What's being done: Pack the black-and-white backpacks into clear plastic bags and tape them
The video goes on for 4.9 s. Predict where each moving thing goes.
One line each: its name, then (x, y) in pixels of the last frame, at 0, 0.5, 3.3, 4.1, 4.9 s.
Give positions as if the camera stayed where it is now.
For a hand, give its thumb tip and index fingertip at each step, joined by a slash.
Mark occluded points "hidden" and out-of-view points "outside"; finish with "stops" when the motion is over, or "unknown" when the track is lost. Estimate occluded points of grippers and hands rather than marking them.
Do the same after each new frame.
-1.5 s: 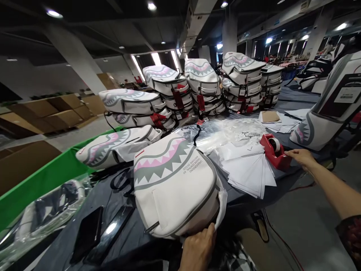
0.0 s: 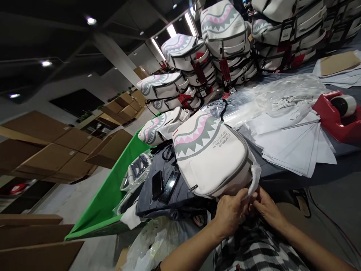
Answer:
black-and-white shark-print backpack: (212, 156) (213, 155) (187, 154) (187, 154) (191, 149)
white tissue paper sheet: hidden hidden (274, 180) (240, 204) (254, 194)
left hand: (247, 202)/(251, 194) (247, 201)/(246, 189) (269, 190)/(263, 187) (223, 194)/(232, 190) (202, 192)/(212, 196)
right hand: (246, 196)/(246, 194) (258, 198)/(253, 197) (279, 178)/(265, 161) (238, 190)/(239, 186) (250, 176)/(241, 178)

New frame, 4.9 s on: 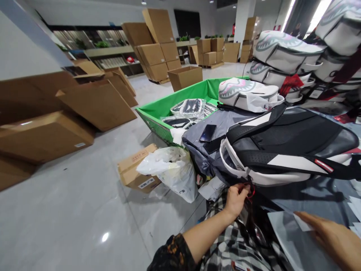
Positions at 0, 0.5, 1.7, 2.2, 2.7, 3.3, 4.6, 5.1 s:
black-and-white shark-print backpack: (290, 145) (280, 146) (273, 146) (276, 145) (283, 144) (285, 144) (274, 152) (278, 153)
white tissue paper sheet: (299, 242) (255, 188) (243, 188) (251, 191) (248, 189) (250, 189) (259, 200) (261, 203)
left hand: (250, 182)/(251, 193) (262, 214)/(263, 211) (244, 181)/(243, 184) (248, 179)/(247, 180) (248, 183)/(252, 187) (247, 181)/(247, 182) (255, 189)/(248, 186) unknown
right hand: (311, 225)/(295, 214) (252, 183)/(260, 193) (248, 187)/(244, 186) (249, 187)/(249, 181) (249, 186)/(248, 184) (251, 184)/(250, 184) outside outside

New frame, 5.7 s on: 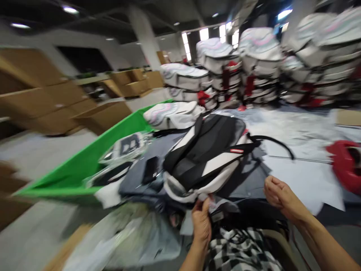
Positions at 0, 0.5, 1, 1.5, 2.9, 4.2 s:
black-and-white shark-print backpack: (206, 157) (209, 148) (211, 148) (211, 148) (229, 158) (222, 163)
white tissue paper sheet: (217, 205) (205, 201) (208, 204) (206, 205) hidden hidden
left hand: (209, 198)/(207, 196) (205, 197)/(208, 192) (201, 196)/(208, 198) (201, 196)/(209, 198) (198, 129)/(191, 127) (206, 126)/(202, 129)
right hand: (265, 178)/(269, 187) (205, 195)/(209, 198) (210, 193)/(210, 195) (203, 198)/(208, 205) unknown

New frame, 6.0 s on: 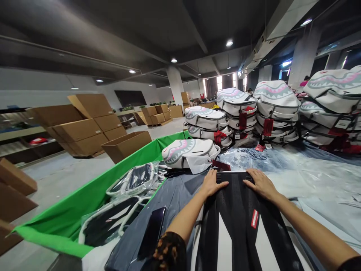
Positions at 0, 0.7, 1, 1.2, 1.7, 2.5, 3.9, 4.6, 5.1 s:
black-and-white shark-print backpack: (240, 226) (253, 269) (250, 257) (251, 252) (251, 243) (248, 241) (248, 237) (247, 238) (250, 241)
right hand: (244, 180)/(244, 172) (252, 201)/(249, 198) (244, 191)/(246, 189) (247, 192)/(245, 187) (256, 188)/(253, 183) (243, 186)/(240, 184) (228, 206)/(222, 193) (242, 214)/(237, 209) outside

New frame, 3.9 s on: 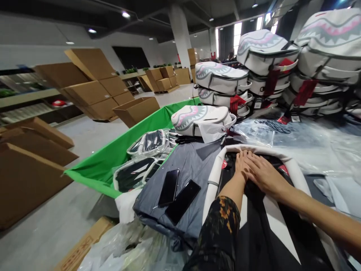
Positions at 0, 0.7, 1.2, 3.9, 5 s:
black-and-white shark-print backpack: (262, 207) (261, 208) (263, 210) (255, 188) (269, 233)
clear plastic packing bag: hidden hidden hidden (276, 135) (300, 185)
left hand: (255, 161)/(252, 154) (270, 234)/(260, 231) (263, 226)/(264, 223) (273, 202)/(263, 175) (273, 187)/(272, 192)
right hand: (244, 178)/(239, 165) (261, 188)/(254, 182) (258, 268)/(263, 270) (273, 134)/(275, 135) outside/(358, 248)

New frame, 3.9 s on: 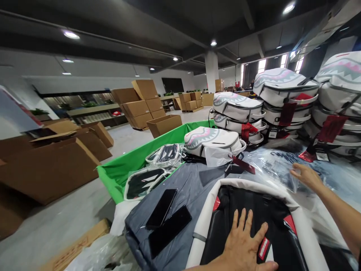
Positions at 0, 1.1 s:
black-and-white shark-print backpack: (257, 241) outside
clear plastic packing bag: (293, 172) (316, 261)
left hand: outside/(268, 224) (276, 249)/(275, 257)

